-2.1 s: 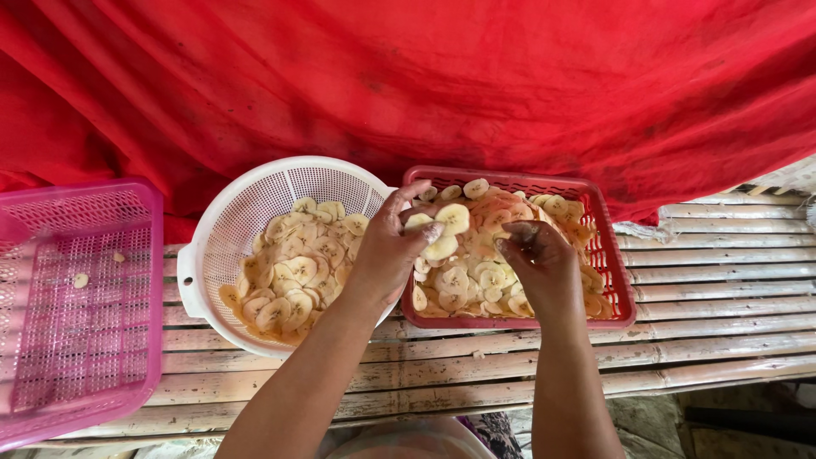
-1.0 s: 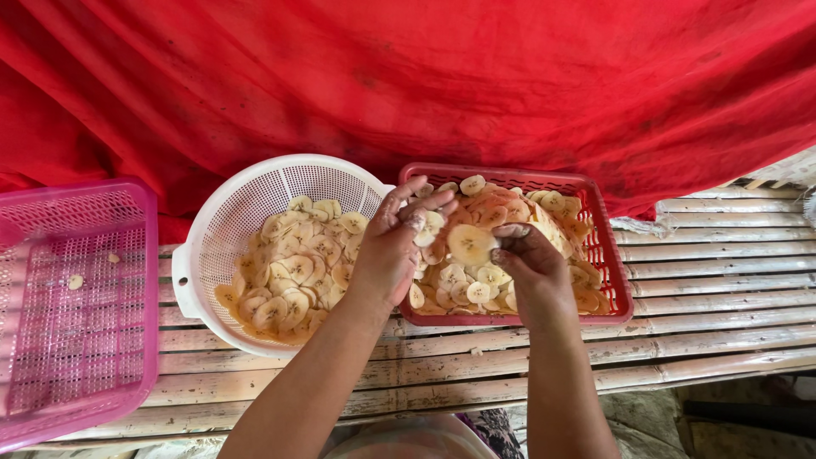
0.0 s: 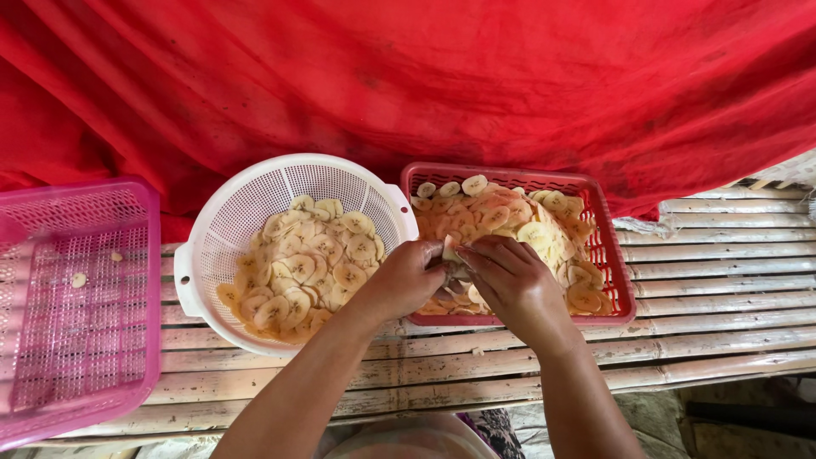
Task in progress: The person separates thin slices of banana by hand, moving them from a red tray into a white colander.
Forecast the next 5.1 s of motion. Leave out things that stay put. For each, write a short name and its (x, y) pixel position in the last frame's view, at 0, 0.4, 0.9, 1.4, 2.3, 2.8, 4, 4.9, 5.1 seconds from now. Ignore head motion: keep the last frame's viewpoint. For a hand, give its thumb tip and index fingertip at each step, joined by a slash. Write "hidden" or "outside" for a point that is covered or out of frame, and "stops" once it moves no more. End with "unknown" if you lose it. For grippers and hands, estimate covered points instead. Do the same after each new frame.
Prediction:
bunch of banana slices: (451, 249) (473, 263) (499, 251) hidden hidden hidden hidden hidden hidden
bunch of banana slices: hidden hidden hidden hidden (300, 276) (294, 239) (423, 247) stops
left hand: (448, 268)/(463, 263) (462, 275)/(470, 266) (487, 269)/(494, 241) (481, 242)/(479, 165) (299, 288)/(304, 268) (297, 231)/(305, 218) (423, 259)/(411, 209) (416, 267)/(409, 202) (419, 265)/(412, 201)
right hand: (473, 272)/(465, 249) (530, 244)/(521, 231) (522, 258)/(519, 232) (568, 244)/(574, 224) (516, 261)/(512, 246) (440, 272)/(435, 256) (468, 245)/(466, 231) (458, 269)/(457, 248) (449, 271)/(443, 255)

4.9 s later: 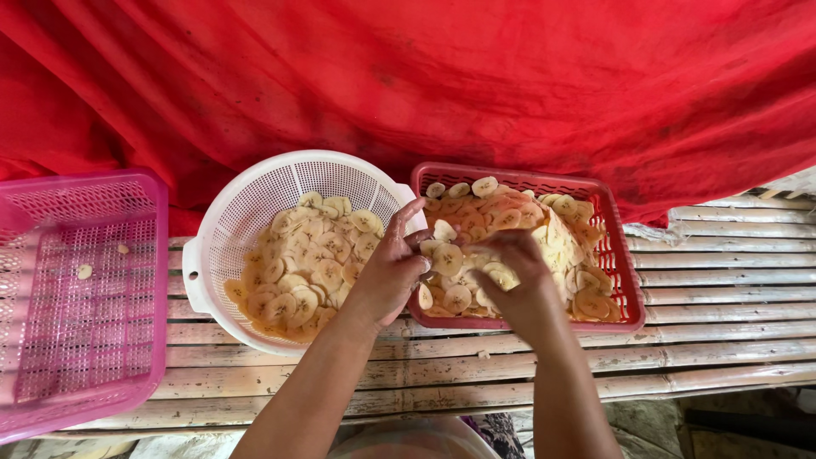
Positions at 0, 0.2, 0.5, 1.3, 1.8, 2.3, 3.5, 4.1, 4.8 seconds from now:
bunch of banana slices: hidden hidden hidden hidden hidden (303, 302) (340, 244) (354, 236) (371, 251)
left hand: (428, 268)/(423, 203) (431, 267)/(426, 201) (430, 268)/(422, 203) (443, 274)/(431, 196) (393, 251)/(390, 229) (297, 311)/(311, 287) (333, 245)/(343, 215) (341, 233)/(351, 205) (366, 247)/(374, 216)
right hand: (471, 272)/(471, 251) (461, 274)/(457, 258) (504, 250)/(501, 243) (500, 229)/(507, 213) (487, 250)/(480, 240) (500, 245)/(495, 234) (379, 250)/(386, 202) (475, 234)/(483, 205) (402, 239)/(403, 226)

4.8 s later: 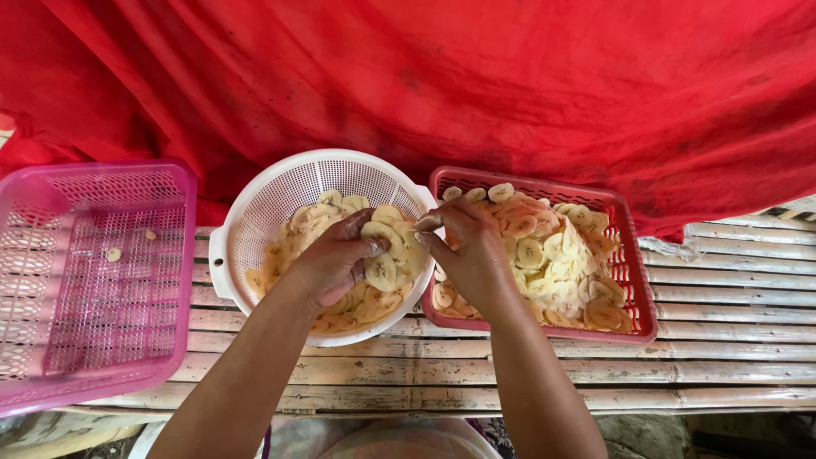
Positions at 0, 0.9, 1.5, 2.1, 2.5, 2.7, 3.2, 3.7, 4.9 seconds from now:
bunch of banana slices: (389, 247) (380, 237) (393, 228) (398, 232) (401, 232) (402, 234) (401, 234) (395, 229) (407, 217)
left hand: (385, 243)/(392, 214) (366, 235)/(378, 203) (392, 231)/(389, 204) (393, 237)/(388, 210) (398, 235)/(396, 206) (406, 243)/(402, 210) (383, 230)/(386, 212) (376, 226)/(378, 202) (384, 222)/(388, 194)
right hand: (420, 236)/(422, 224) (457, 235)/(451, 218) (415, 248)/(419, 229) (443, 234)/(439, 230) (463, 233)/(462, 226) (433, 246)/(441, 237) (505, 242)/(509, 239) (515, 235)/(515, 227) (422, 261)/(431, 249)

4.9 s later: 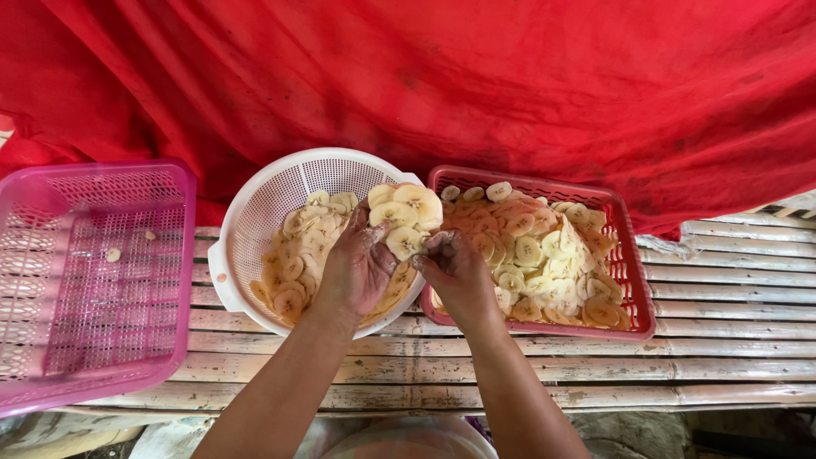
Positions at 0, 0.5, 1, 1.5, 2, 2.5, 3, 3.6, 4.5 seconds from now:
bunch of banana slices: (404, 217) (404, 215) (411, 224) (408, 222) (412, 232) (414, 246) (415, 239) (406, 239) (402, 233)
left hand: (381, 222)/(385, 194) (372, 221)/(388, 190) (392, 253)/(402, 201) (401, 244)/(411, 202) (398, 230)/(400, 208) (411, 245)/(416, 225) (394, 239)/(401, 213) (406, 244)/(407, 217) (405, 242)/(404, 215)
right hand: (419, 260)/(428, 249) (502, 239)/(505, 230) (499, 223)/(502, 218) (418, 248)/(426, 228) (500, 261)/(493, 238) (434, 251)/(436, 232) (520, 234)/(513, 215) (431, 248)/(422, 230) (422, 252)/(422, 235)

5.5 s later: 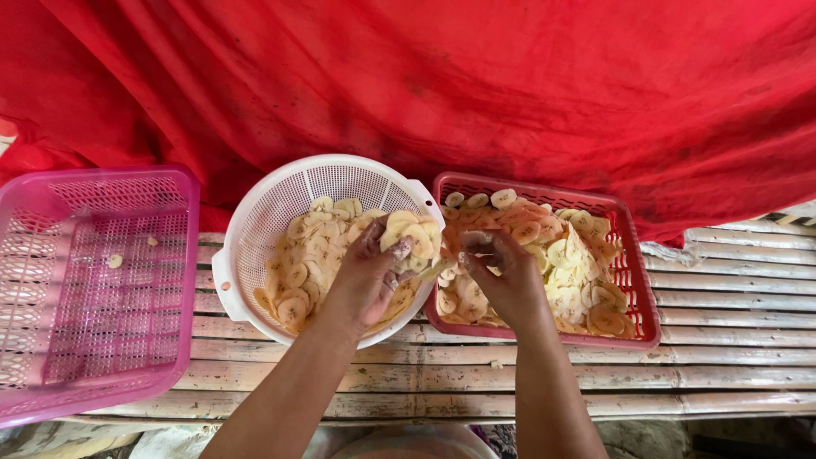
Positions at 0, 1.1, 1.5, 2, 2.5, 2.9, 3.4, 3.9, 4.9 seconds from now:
left hand: (407, 242)/(404, 222) (422, 253)/(420, 216) (427, 258)/(424, 218) (419, 258)/(422, 216) (423, 260)/(422, 218) (426, 259)/(420, 214) (414, 247)/(411, 211) (413, 249)/(407, 214) (419, 254)/(416, 218)
right hand: (463, 258)/(462, 240) (422, 251)/(430, 226) (429, 248)/(436, 229) (439, 243)/(436, 227) (440, 247)/(441, 227) (439, 251)/(441, 234) (520, 233)/(526, 222) (466, 251)/(464, 234) (434, 255)/(448, 222)

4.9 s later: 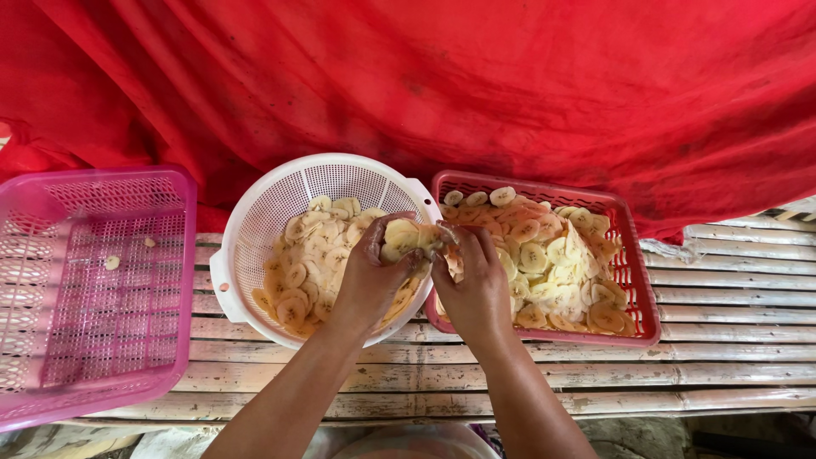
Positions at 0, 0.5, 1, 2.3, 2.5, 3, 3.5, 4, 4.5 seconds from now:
bunch of banana slices: (407, 240) (405, 236) (408, 238) (447, 242) (443, 244) (448, 243) (447, 236) (445, 244) (438, 230)
left hand: (420, 255)/(417, 219) (412, 252)/(408, 217) (418, 252)/(413, 216) (448, 246)/(452, 222) (430, 256)/(441, 207) (446, 269)/(440, 214) (444, 263)/(445, 219) (440, 268)/(446, 231) (400, 228)/(432, 214)
right hand: (435, 256)/(449, 223) (462, 252)/(465, 230) (453, 254)/(449, 236) (514, 249)/(510, 230) (529, 247)/(530, 229) (478, 259)/(480, 247) (458, 253)/(470, 227) (470, 252)/(473, 230) (461, 247)/(460, 237)

